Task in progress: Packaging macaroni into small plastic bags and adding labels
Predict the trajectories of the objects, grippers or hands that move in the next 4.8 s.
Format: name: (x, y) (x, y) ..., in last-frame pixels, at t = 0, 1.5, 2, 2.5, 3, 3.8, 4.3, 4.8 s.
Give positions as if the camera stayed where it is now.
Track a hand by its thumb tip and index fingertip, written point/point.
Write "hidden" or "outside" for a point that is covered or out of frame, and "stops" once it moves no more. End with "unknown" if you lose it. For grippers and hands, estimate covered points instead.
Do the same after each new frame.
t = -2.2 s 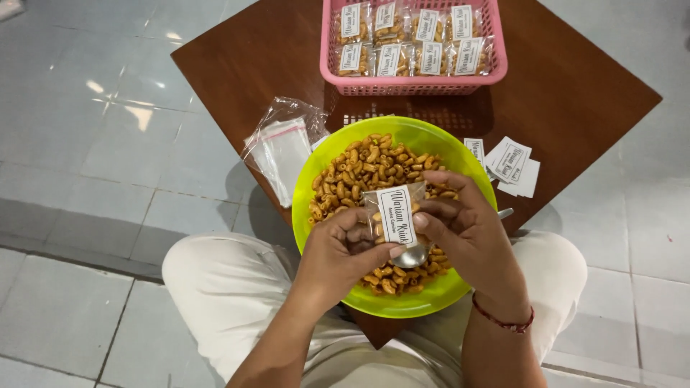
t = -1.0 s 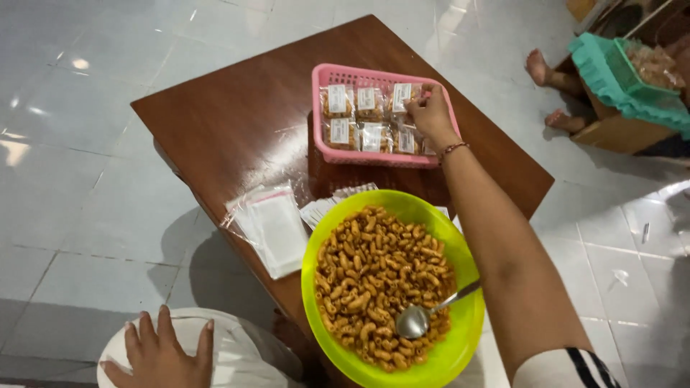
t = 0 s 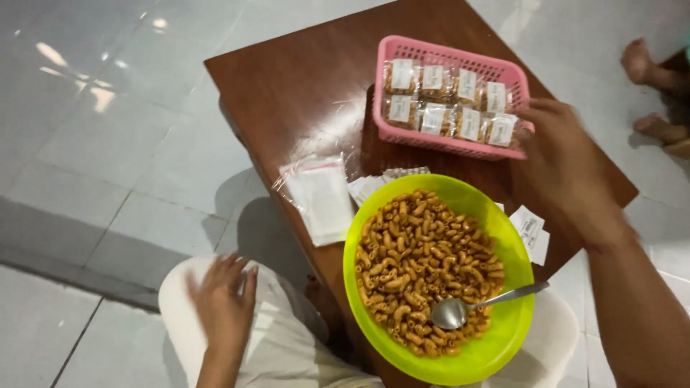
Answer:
empty clear plastic bag: hidden (318, 211) (433, 286) (491, 314) (524, 295) (500, 359) (502, 350) (514, 318)
left hand: (259, 275)/(248, 262) (284, 218)/(301, 211) (390, 292)/(400, 293) (484, 339)/(481, 263) (495, 294)/(502, 280) (502, 338)/(503, 318) (501, 327)/(502, 293) (493, 321)/(517, 295)
right hand: (516, 141)/(515, 117) (595, 301)/(611, 296) (486, 325)/(450, 288) (525, 294)/(512, 277) (553, 302)/(574, 286) outside/(567, 361) (549, 371)/(564, 362) (516, 346)/(517, 327)

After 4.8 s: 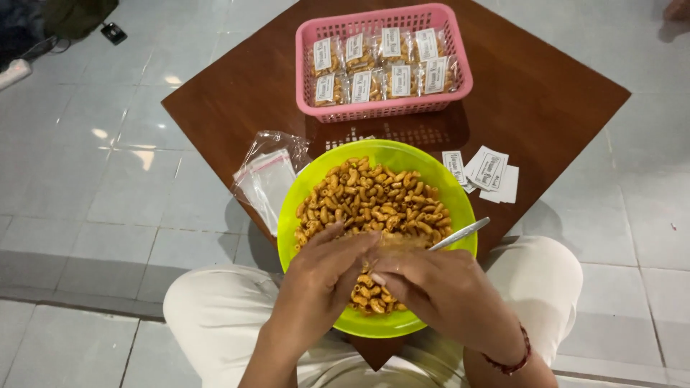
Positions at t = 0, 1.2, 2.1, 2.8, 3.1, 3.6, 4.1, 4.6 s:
empty clear plastic bag: (379, 259) (377, 276) (369, 279) (370, 256) (378, 250) (348, 232) (328, 222) (322, 225)
metal spoon: (448, 240) (448, 240) (448, 240) (448, 240) (448, 240) (436, 251) (441, 246) (453, 226)
left hand: (366, 266)/(377, 236) (368, 302)/(379, 247) (366, 315)/(377, 249) (365, 290)/(370, 233) (361, 274)/(374, 240) (302, 246)/(351, 240) (287, 245)/(334, 234) (281, 245)/(326, 236)
right hand: (386, 285)/(378, 266) (409, 344)/(364, 286) (415, 337)/(359, 289) (423, 269)/(370, 250) (432, 250)/(379, 241) (488, 224)/(494, 202) (490, 234)/(497, 230) (495, 252)/(494, 240)

